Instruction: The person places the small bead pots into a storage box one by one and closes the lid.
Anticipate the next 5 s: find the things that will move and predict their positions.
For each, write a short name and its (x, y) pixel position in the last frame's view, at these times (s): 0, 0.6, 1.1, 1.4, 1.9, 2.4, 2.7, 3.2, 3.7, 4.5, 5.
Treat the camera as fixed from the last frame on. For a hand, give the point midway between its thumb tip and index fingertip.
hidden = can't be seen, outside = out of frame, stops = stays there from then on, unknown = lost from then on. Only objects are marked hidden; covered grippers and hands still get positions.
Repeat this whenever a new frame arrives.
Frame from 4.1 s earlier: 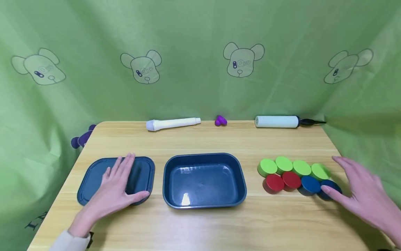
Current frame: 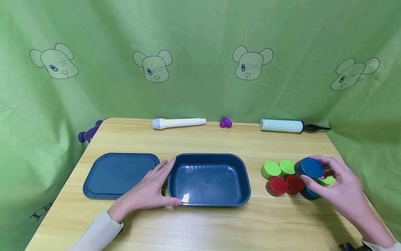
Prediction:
blue round bead pot: (310, 169) (281, 166) (258, 164) (247, 163) (222, 171) (206, 170) (197, 170) (187, 169) (186, 171) stops
right hand: (313, 168) (286, 164) (264, 162) (253, 162) (229, 169) (213, 170) (205, 169) (196, 168) stops

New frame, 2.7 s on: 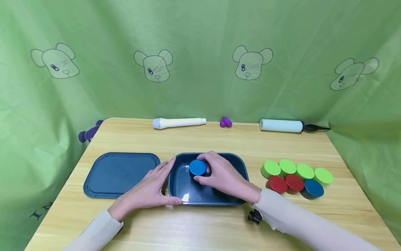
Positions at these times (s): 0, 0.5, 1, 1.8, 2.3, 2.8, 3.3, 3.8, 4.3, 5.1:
blue round bead pot: (197, 169) (187, 168) (186, 170) stops
right hand: (206, 168) (196, 167) (195, 169) (195, 168) (196, 168) (197, 166) (206, 163) (213, 161) (225, 159) (250, 149)

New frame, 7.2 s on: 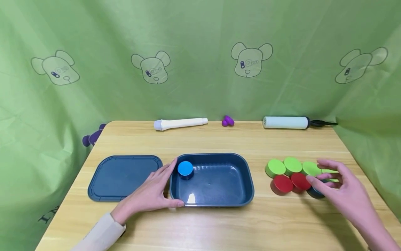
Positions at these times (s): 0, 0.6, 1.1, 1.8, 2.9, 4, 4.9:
blue round bead pot: (317, 191) (317, 191) (320, 188) (320, 189) (328, 185) (307, 166) (268, 154)
right hand: (318, 170) (331, 180) (328, 182) (327, 184) (335, 180) (313, 163) (275, 150)

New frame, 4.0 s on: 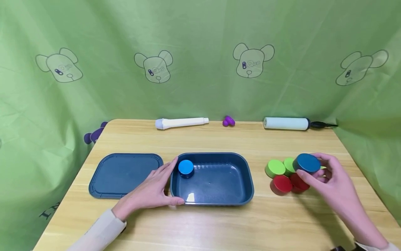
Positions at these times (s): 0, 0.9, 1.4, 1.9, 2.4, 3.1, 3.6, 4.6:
blue round bead pot: (307, 165) (268, 152) (250, 153) (231, 158) (216, 164) (205, 168) (202, 169) (201, 168)
right hand: (313, 164) (275, 150) (257, 151) (238, 158) (224, 163) (214, 166) stops

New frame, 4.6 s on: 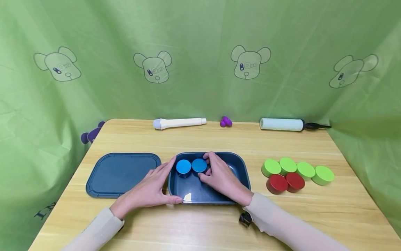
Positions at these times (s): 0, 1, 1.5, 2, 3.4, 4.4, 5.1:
right hand: (210, 166) (219, 157) (234, 153) (253, 149) (303, 167) (303, 179) (303, 181)

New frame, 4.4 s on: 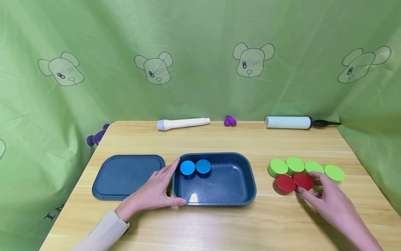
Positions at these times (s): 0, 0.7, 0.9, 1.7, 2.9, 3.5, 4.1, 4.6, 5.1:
red round bead pot: (303, 182) (304, 183) (307, 184) (310, 177) (290, 162) (268, 156) (250, 159) (237, 163) (225, 167)
right hand: (311, 179) (311, 181) (315, 181) (318, 176) (298, 160) (277, 155) (258, 158) (246, 162) (234, 166)

